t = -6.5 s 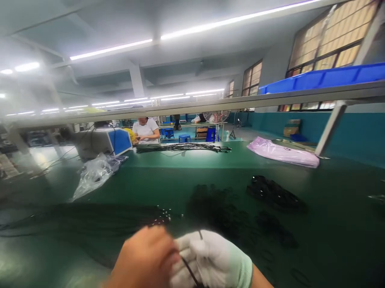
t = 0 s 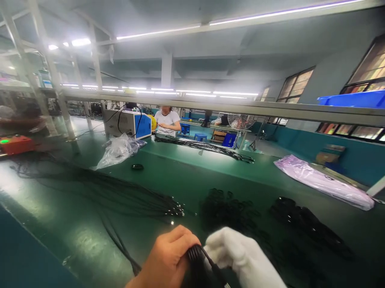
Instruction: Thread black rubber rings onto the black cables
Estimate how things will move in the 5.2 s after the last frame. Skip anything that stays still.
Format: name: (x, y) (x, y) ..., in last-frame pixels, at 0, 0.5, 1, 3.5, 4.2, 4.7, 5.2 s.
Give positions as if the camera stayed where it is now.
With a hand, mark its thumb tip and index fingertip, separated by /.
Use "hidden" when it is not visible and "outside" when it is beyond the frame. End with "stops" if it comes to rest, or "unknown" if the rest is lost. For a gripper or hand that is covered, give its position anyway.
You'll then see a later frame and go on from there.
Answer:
black cable: (199, 264) (200, 262) (195, 266) (205, 250) (221, 249) (209, 247) (201, 238)
black rubber ring: hidden hidden hidden (201, 261) (204, 251) hidden hidden
left hand: (193, 252)/(205, 256) (187, 247)/(198, 240) (188, 251)/(190, 247) (193, 277)/(206, 233) (194, 243)/(196, 246) (203, 237)/(212, 226) (203, 237)/(196, 236)
right hand: (218, 238)/(203, 239) (193, 270)/(181, 255) (187, 268)/(177, 267) (194, 269)/(199, 219) (217, 280)/(208, 239) (213, 236)/(197, 238) (202, 255)/(195, 230)

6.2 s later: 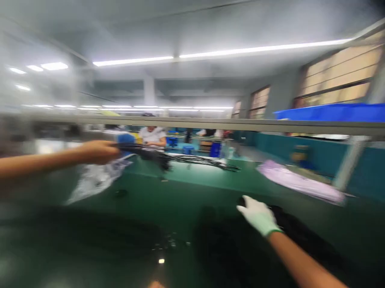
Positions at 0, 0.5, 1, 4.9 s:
black cable: (242, 202) hidden hidden (246, 215)

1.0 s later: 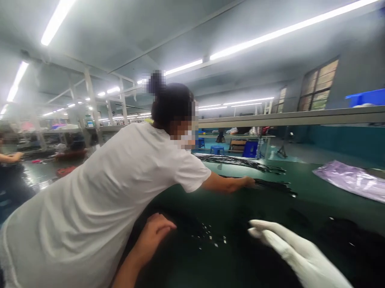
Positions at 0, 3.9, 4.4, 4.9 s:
black cable: hidden outside (250, 287) (253, 277)
right hand: (256, 232)/(241, 229) outside (254, 276)/(236, 265) (245, 263)/(236, 253)

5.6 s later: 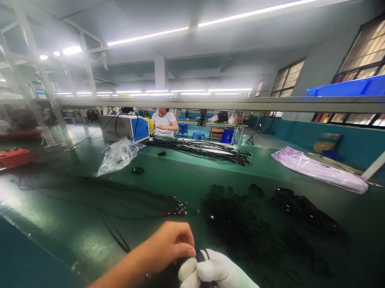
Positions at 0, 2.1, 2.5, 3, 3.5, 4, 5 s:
black cable: (203, 264) (203, 267) (203, 252) (200, 252) (232, 240) (246, 228) (234, 235)
left hand: (193, 253)/(192, 254) (189, 253)/(207, 259) (190, 246)/(199, 233) (195, 249)/(194, 245) (196, 232)/(197, 230) (202, 216)/(204, 220) unknown

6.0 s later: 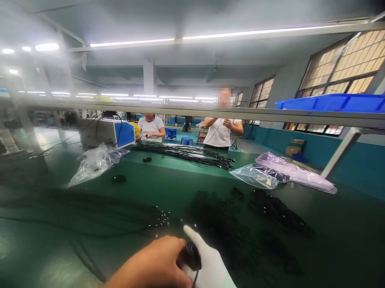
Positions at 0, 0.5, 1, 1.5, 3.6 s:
black cable: (191, 256) (203, 251) (187, 254) (188, 255) hidden
left hand: (187, 282)/(189, 267) (187, 239)/(190, 228) (191, 242)/(191, 230) (191, 256)/(186, 259) (145, 230)/(154, 235)
right hand: (187, 268)/(184, 234) (199, 276)/(187, 241) (190, 248)/(178, 238) (186, 276)/(178, 249) (172, 255)/(161, 260)

